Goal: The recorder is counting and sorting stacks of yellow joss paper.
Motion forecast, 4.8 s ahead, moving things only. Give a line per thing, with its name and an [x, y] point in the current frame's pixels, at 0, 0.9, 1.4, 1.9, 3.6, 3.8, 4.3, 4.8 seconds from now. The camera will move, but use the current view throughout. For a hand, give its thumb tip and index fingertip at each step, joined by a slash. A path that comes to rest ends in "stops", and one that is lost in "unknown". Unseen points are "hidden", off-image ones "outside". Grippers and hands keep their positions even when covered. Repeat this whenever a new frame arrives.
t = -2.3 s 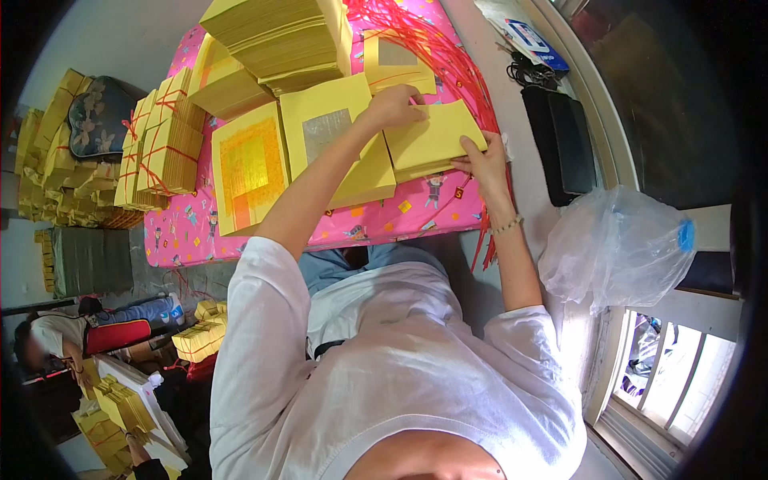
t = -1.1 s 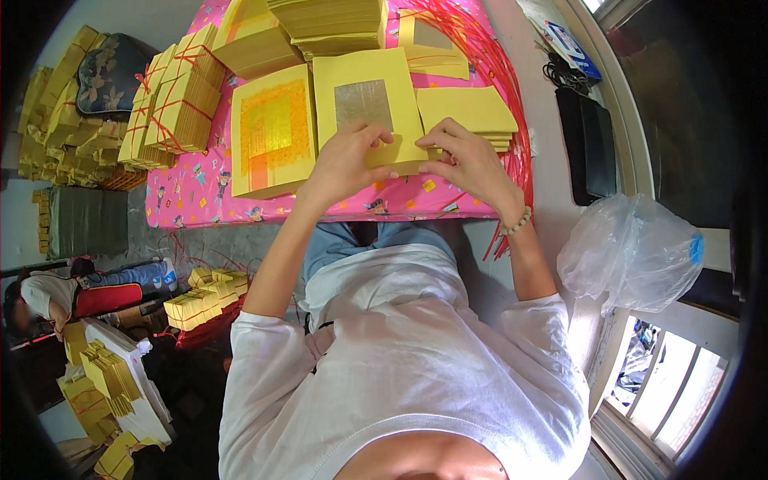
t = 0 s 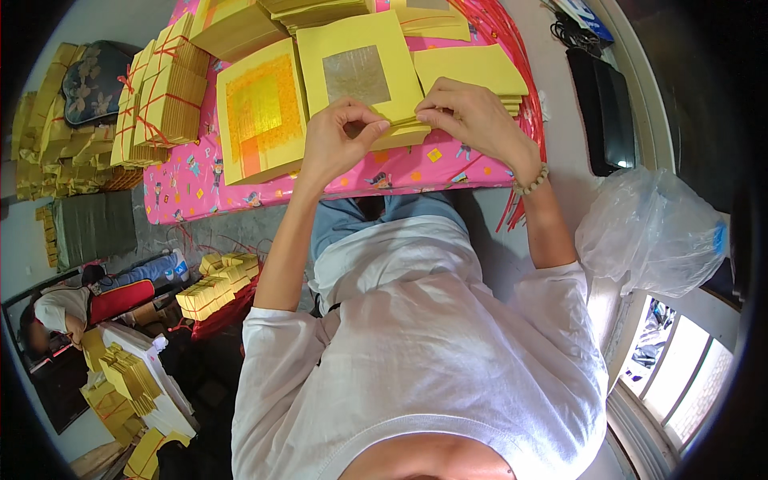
right hand: [428, 118]/[428, 107] [418, 132]/[421, 126] [413, 129]/[417, 126] [415, 129]/[416, 123] [411, 123]/[417, 125] stops

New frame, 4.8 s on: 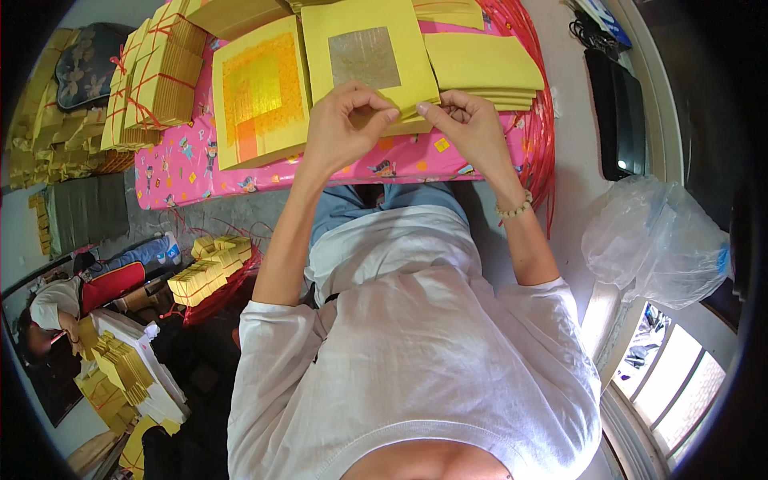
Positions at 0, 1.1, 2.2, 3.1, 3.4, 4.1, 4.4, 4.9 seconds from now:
batch of yellow silver-foil joss paper: [365, 60] [376, 78] [371, 37] [387, 32] [392, 36] [401, 35] [408, 38] [406, 52]
left hand: [391, 115]/[385, 110] [336, 65]/[341, 64] [361, 37]/[346, 15] [365, 9]/outside [374, 10]/[375, 10] [378, 16]/[373, 6] [382, 29]/[375, 5] [378, 32]/[375, 14]
right hand: [421, 110]/[427, 115] [377, 127]/[380, 49] [380, 51]/[386, 15] [402, 9]/[392, 4] [406, 5]/[395, 9] [419, 17]/[409, 7] [428, 30]/[421, 13] [433, 31]/[418, 21]

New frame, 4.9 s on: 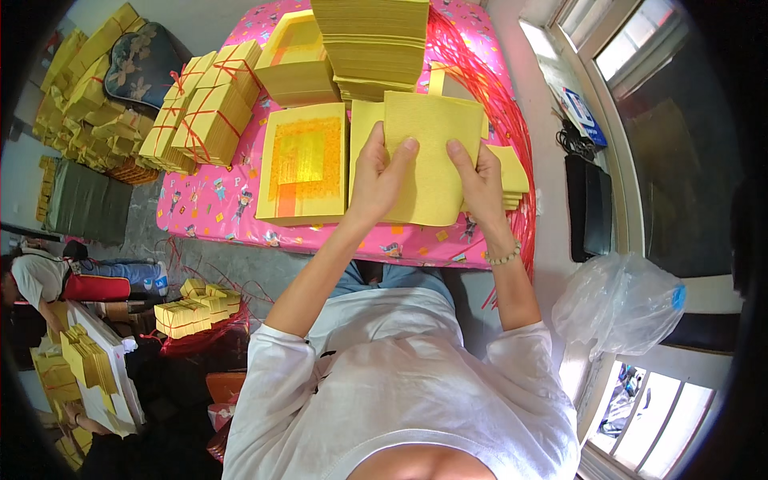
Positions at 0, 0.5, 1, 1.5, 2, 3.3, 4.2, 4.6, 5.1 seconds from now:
batch of yellow silver-foil joss paper: [430, 157] [439, 182] [443, 179] [458, 174] [455, 167] [488, 173] [487, 180] [484, 179] [490, 175]
left hand: [414, 140]/[413, 123] [415, 151]/[417, 136] [423, 144]/[425, 138] [431, 137]/[432, 132] [425, 134]/[425, 125] [467, 160]/[464, 145] [463, 166]/[452, 158] [462, 158]/[449, 156] [473, 157]/[456, 158]
right hand: [451, 143]/[441, 133] [475, 129]/[465, 140] [459, 164]/[448, 175] [459, 177]/[450, 188] [449, 206]/[441, 211] [502, 185]/[510, 184] [444, 210]/[438, 216] [443, 205]/[435, 208] [469, 207]/[461, 209]

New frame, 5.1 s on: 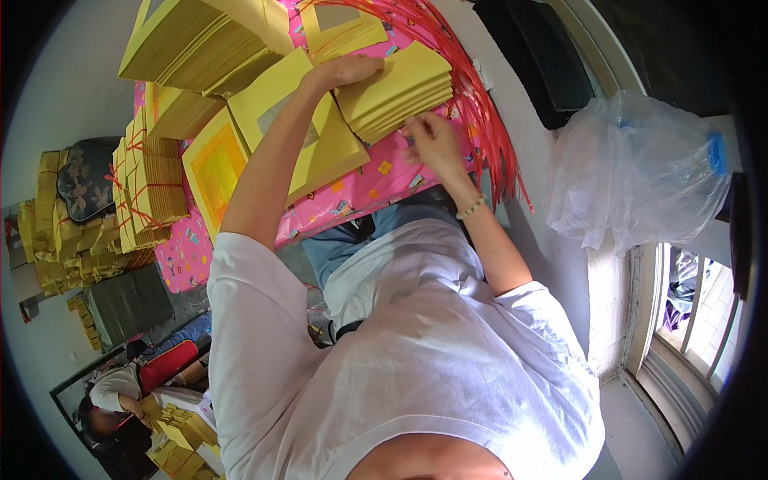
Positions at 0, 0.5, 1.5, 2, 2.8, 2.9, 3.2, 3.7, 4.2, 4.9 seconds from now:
left hand: [383, 67]/[372, 76] [412, 68]/[381, 68] [417, 84]/[379, 60] [368, 92]/[355, 70] [321, 175]/[314, 162] [321, 174]/[314, 163] [321, 172]/[315, 163] [322, 170]/[313, 161] [311, 162]/[311, 161] [316, 166]/[315, 165]
right hand: [406, 120]/[403, 126] [429, 100]/[426, 111] [398, 117]/[399, 109] [398, 99]/[397, 89] [355, 148]/[356, 141] [354, 147]/[355, 137] [350, 142]/[354, 135] [347, 137]/[352, 130] [342, 146]/[343, 140] [342, 162]/[344, 157]

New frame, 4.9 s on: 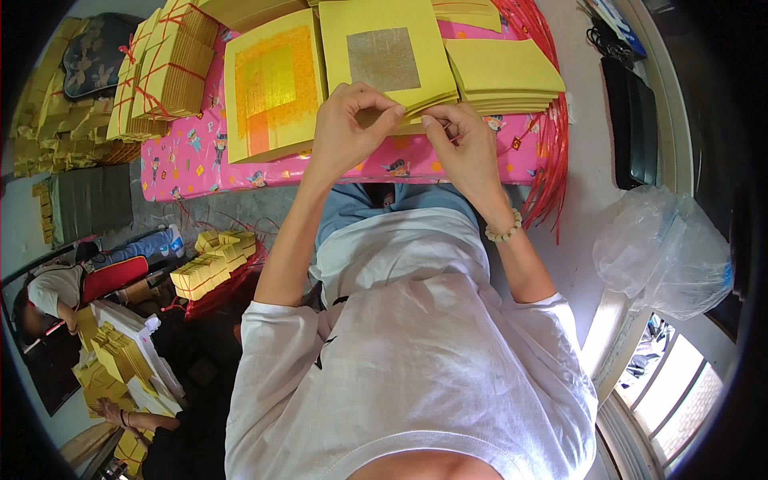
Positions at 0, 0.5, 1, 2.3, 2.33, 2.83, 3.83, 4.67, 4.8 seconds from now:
batch of yellow silver-foil joss paper: [383, 60] [382, 61] [382, 61] [382, 60] [382, 60] [383, 62] [383, 46] [374, 47] [379, 51]
left hand: [397, 113]/[394, 111] [396, 113]/[393, 111] [394, 111]/[391, 110] [391, 108]/[387, 108] [391, 107]/[387, 107] [391, 110]/[387, 109] [367, 92]/[358, 88] [333, 51]/[315, 23] [333, 55]/[315, 23]
right hand: [429, 122]/[429, 118] [430, 122]/[429, 118] [429, 121]/[429, 120] [417, 112]/[427, 115] [417, 111]/[427, 115] [417, 111]/[427, 116] [442, 29]/[423, 45] [426, 46]/[419, 16] [430, 46]/[427, 12]

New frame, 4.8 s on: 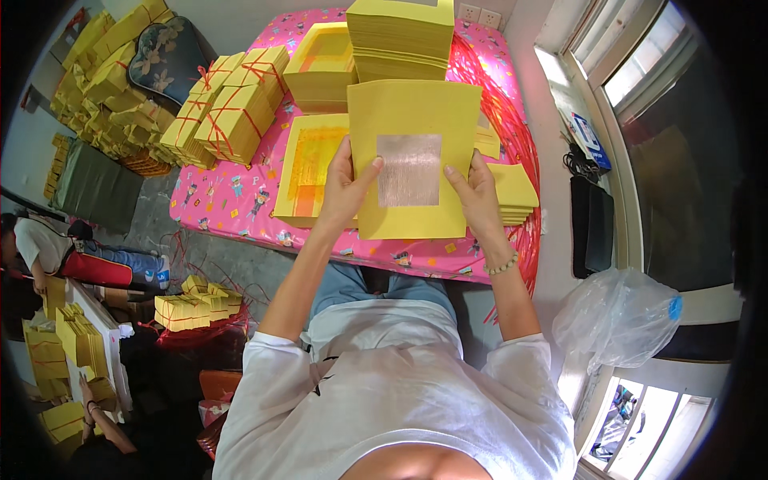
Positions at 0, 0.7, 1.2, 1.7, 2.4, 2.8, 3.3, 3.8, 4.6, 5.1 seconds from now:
batch of yellow silver-foil joss paper: [410, 164] [427, 238] [415, 188] [415, 158] [415, 161] [414, 159] [411, 160] [416, 162] [420, 172] [432, 162]
left hand: [382, 160]/[375, 132] [362, 211]/[407, 195] [402, 195]/[407, 165] [404, 170]/[394, 134] [406, 175]/[397, 141] [407, 172]/[400, 143] [406, 172]/[398, 145] [397, 158]/[392, 137] [396, 136]/[400, 132] [408, 150]/[413, 157]
right hand: [447, 168]/[449, 142] [445, 204]/[439, 196] [470, 158]/[450, 151] [429, 158]/[439, 136] [430, 166]/[439, 150] [429, 167]/[438, 152] [431, 168]/[437, 150] [433, 167]/[439, 148] [441, 167]/[443, 150] [447, 153]/[447, 142]

